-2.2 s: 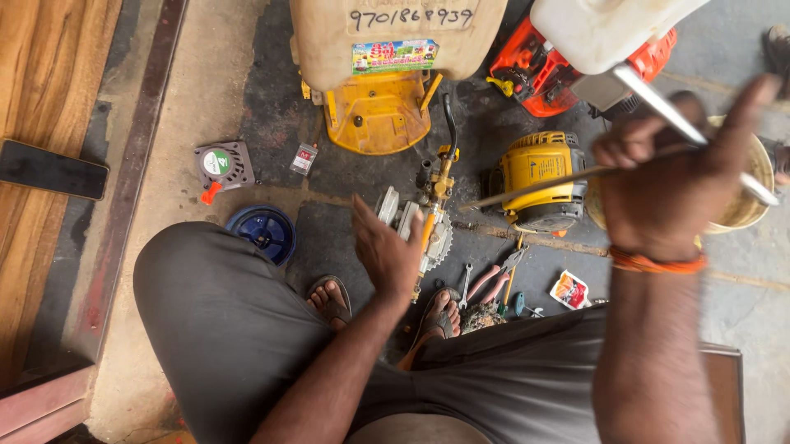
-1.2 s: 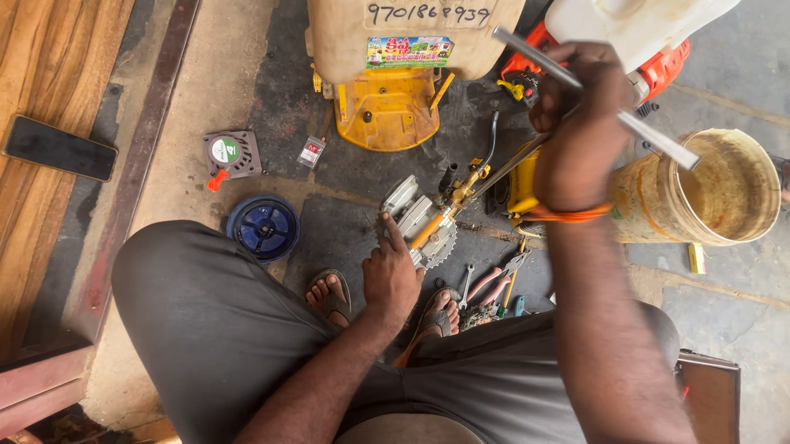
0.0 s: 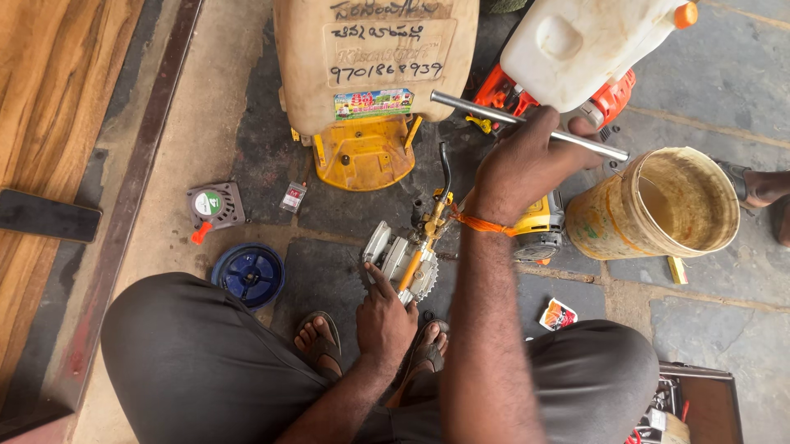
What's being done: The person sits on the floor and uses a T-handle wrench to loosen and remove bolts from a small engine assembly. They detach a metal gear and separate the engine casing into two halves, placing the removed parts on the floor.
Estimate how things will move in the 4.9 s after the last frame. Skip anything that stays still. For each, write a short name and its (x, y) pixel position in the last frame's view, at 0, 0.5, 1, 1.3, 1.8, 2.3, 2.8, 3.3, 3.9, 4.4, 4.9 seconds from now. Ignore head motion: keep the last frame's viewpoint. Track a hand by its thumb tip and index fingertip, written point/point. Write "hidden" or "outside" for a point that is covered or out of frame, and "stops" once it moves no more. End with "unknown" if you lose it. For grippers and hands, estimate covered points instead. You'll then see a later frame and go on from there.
steel T-handle wrench: (516, 121) (500, 168) (523, 187) (530, 161) (505, 158) (497, 154) (509, 142) (452, 170) (480, 151) (453, 140) (456, 168)
left hand: (412, 301)/(367, 264) (402, 300)/(368, 241) (407, 298)/(371, 240) stops
right hand: (559, 110)/(584, 116) (503, 101)/(481, 96) (523, 120)/(546, 106) (538, 88)/(573, 86) (491, 94)/(527, 86) (488, 89)/(518, 78) (540, 78)/(539, 74) (411, 99)/(462, 85) (467, 97)/(476, 85) (452, 90)/(436, 81) (475, 89)/(455, 69)

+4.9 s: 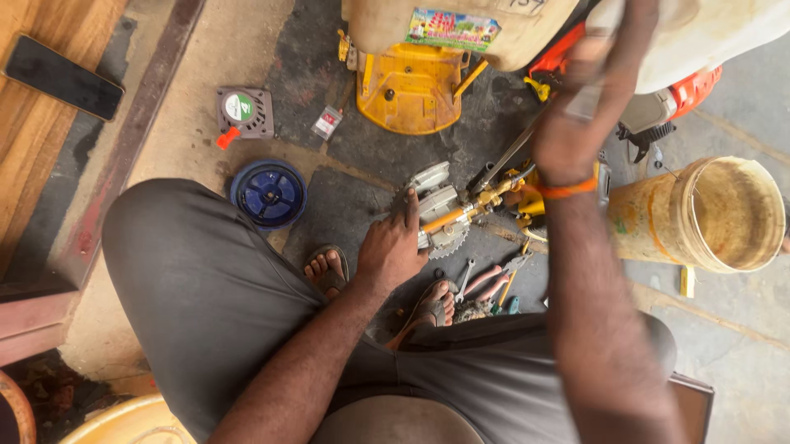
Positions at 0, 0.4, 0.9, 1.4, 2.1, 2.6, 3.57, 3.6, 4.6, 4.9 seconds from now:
steel T-handle wrench: (543, 120) (552, 84) (576, 123) (553, 100) (565, 94) (561, 103) (648, 237) (646, 238) (669, 235) (650, 198)
metal pump assembly with brass fittings: (444, 215) (445, 215) (444, 218) (444, 216) (443, 215) (442, 215) (431, 223) (431, 222) (421, 223) (422, 218)
left hand: (426, 252)/(405, 188) (426, 253)/(408, 189) (426, 256)/(406, 192) (426, 256)/(408, 191) (426, 254)/(405, 189) (425, 255)/(405, 190) (464, 219)/(445, 176) (462, 218)/(441, 179) (475, 248)/(455, 214) (494, 228)/(483, 178)
right hand: (604, 28)/(581, 0) outside/(563, 14) (605, 24)/(592, 19) outside/(575, 10) (621, 83)/(615, 46) (591, 47)/(546, 69) (748, 187)/(690, 189) (741, 187)/(684, 190) outside/(751, 219) outside/(727, 174)

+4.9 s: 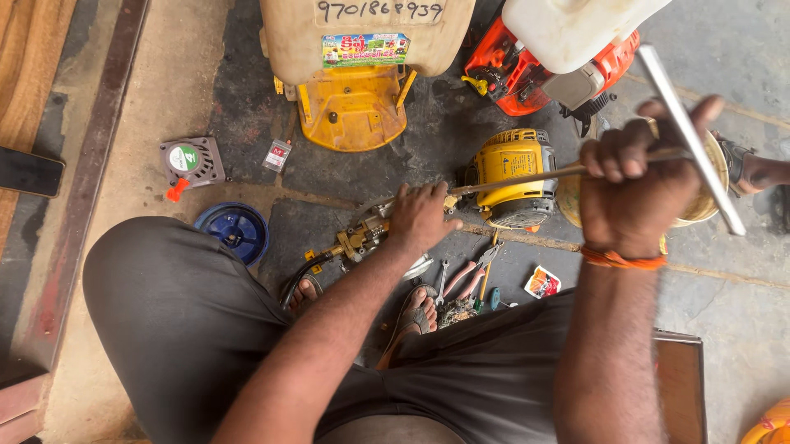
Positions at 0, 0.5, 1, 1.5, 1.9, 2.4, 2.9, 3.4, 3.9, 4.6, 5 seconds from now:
steel T-handle wrench: (580, 170) (550, 162) (550, 157) (561, 171) (551, 158) (540, 170) (557, 167) (562, 173) (537, 169) (571, 213) (582, 216)
left hand: (459, 226)/(439, 180) (459, 217)/(437, 184) (445, 199)/(440, 183) (445, 202)/(438, 188) (454, 201)/(435, 186) (454, 225)/(432, 181) (445, 226)/(434, 183) (449, 238)/(446, 194) (444, 216)/(428, 184) (451, 217)/(429, 183) (454, 217)/(431, 180)
right hand: (724, 127)/(640, 135) (649, 97)/(581, 124) (636, 116)/(589, 112) (659, 177)/(610, 135) (638, 110)/(604, 121) (623, 133)/(621, 138) (630, 134)/(624, 129) (583, 143)/(562, 94) (666, 120)/(596, 173) (731, 210)/(637, 232) (728, 226)/(655, 230)

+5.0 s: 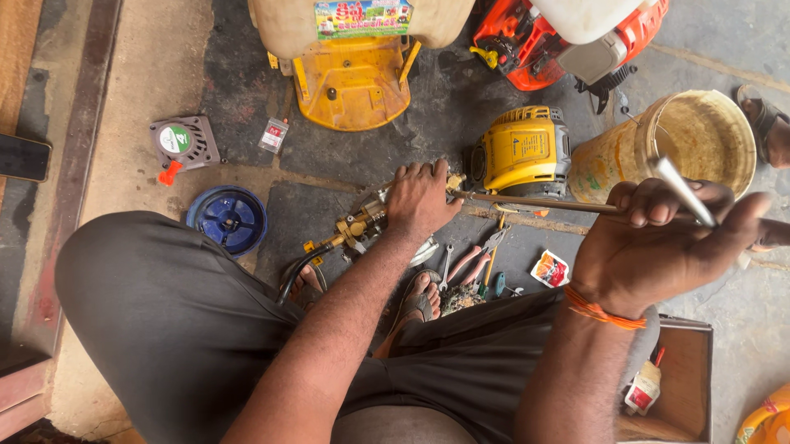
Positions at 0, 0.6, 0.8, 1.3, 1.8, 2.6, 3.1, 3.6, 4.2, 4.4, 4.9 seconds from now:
steel T-handle wrench: (599, 208) (598, 199) (577, 172) (569, 159) (550, 181) (611, 198) (478, 267) (462, 266) stops
metal pump assembly with brass fittings: (385, 218) (386, 216) (386, 215) (396, 221) stops
left hand: (459, 201)/(435, 162) (455, 197)/(431, 161) (451, 187)/(422, 161) (437, 187)/(419, 160) (442, 200)/(430, 162) (458, 206)/(433, 148) (366, 209)/(339, 159) (375, 205)/(346, 160) (373, 212)/(343, 169) stops
right hand: (761, 222)/(678, 224) (711, 191)/(678, 178) (693, 142)/(652, 145) (705, 134)/(668, 143) (608, 130)/(579, 87) (755, 130)/(681, 161) (496, 199)/(474, 218) (465, 198)/(474, 199) (447, 198)/(459, 197) (445, 200)/(460, 192) (446, 200)/(461, 199)

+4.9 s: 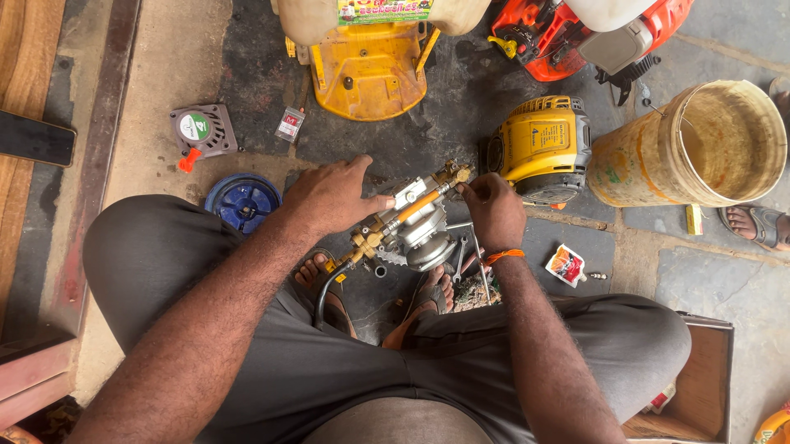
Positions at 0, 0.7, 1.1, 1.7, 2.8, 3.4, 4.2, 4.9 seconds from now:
left hand: (389, 202)/(360, 160) (390, 203)/(361, 160) (390, 205)/(363, 163) (392, 205)/(364, 162) (392, 205)/(364, 165) (395, 204)/(367, 163) (393, 206)/(366, 165) (418, 165)/(408, 195)
right hand: (461, 191)/(477, 191) (461, 193)/(476, 190) (462, 193)/(477, 190) (462, 191)/(477, 181) (462, 192)/(477, 186) (465, 191)/(477, 192) (467, 190)/(476, 188) (461, 157)/(477, 156)

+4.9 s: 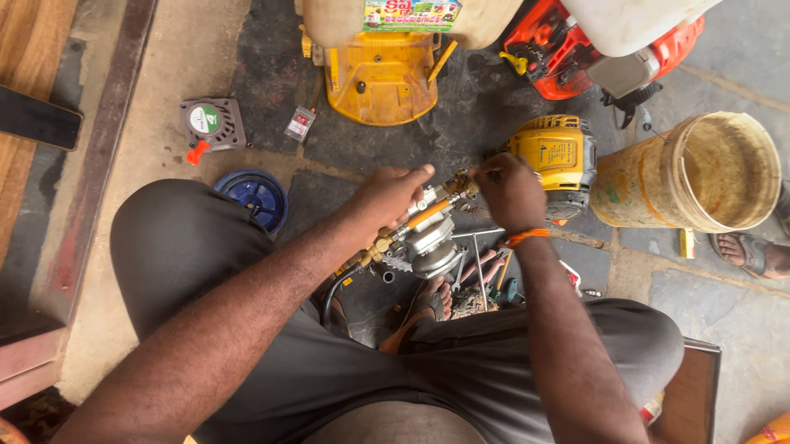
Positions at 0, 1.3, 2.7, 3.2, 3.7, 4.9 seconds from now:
left hand: (427, 174)/(415, 203) (405, 152)/(395, 171) (403, 156)/(389, 169) (375, 234)/(367, 225) (390, 240)/(367, 231) (375, 234)/(363, 231)

